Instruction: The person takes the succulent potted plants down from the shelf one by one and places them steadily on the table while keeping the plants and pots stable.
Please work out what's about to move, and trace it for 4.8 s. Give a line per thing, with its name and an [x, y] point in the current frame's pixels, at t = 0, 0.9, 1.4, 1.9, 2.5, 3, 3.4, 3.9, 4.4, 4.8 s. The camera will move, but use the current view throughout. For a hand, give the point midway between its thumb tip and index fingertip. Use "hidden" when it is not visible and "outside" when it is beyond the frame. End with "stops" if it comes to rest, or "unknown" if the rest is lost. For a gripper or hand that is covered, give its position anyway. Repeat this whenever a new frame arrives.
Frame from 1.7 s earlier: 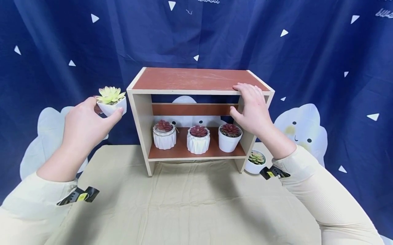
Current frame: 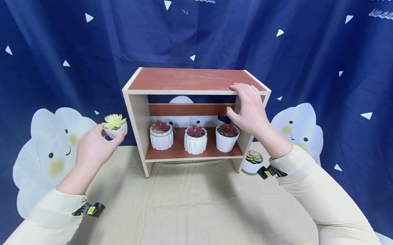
light green succulent in small white pot: [115, 127] [123, 136] [123, 142] [125, 146] [127, 151] [130, 155] [131, 158] [132, 162] stops
left hand: [114, 132] [121, 143] [121, 148] [123, 153] [125, 157] [128, 162] [129, 166] [130, 170] stops

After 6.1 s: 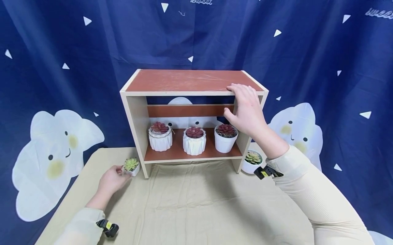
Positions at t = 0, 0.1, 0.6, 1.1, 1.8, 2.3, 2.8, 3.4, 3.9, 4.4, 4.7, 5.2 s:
left hand: [123, 172] [123, 171] [120, 166] [120, 155] [121, 142] [121, 131] [119, 119] [117, 104] [118, 92] [132, 90] [144, 91] [150, 92]

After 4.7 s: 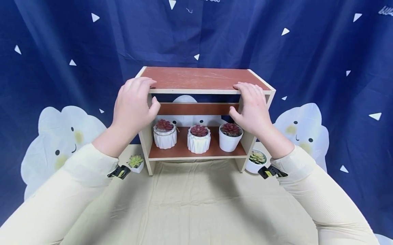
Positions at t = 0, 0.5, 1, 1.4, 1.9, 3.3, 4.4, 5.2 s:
left hand: [151, 89] [157, 90] [159, 92] [161, 91] [163, 91] stops
right hand: [232, 95] [232, 96] [232, 96] [232, 95] [233, 95] [238, 102] [236, 120] [232, 123]

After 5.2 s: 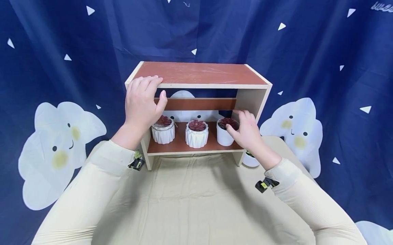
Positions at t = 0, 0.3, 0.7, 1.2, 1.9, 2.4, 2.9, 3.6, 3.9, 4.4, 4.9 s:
right hand: [230, 118] [230, 119] [229, 120] [230, 121] [230, 123] [231, 124] [231, 125] [229, 127] [228, 127] [228, 129] [228, 131]

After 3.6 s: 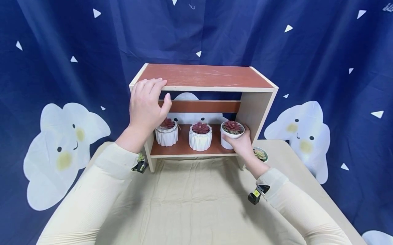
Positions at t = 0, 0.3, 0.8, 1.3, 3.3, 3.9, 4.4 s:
red succulent in smooth white round pot: [232, 134] [232, 134] [232, 135] [232, 137] [244, 143] [252, 145] [260, 146]
right hand: [233, 130] [232, 130] [232, 131] [232, 134] [245, 141] [253, 143] [261, 145]

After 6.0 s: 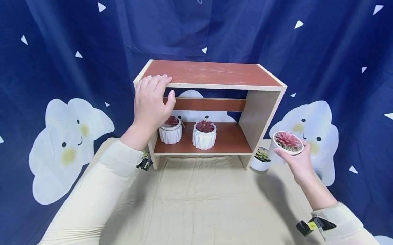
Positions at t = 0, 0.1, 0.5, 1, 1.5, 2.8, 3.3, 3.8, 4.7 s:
red succulent in smooth white round pot: [286, 146] [286, 146] [289, 147] [291, 147] [290, 148] [286, 152] [285, 154] [285, 155] [286, 157]
right hand: [286, 144] [287, 144] [290, 145] [291, 145] [291, 145] [288, 150] [287, 152] stops

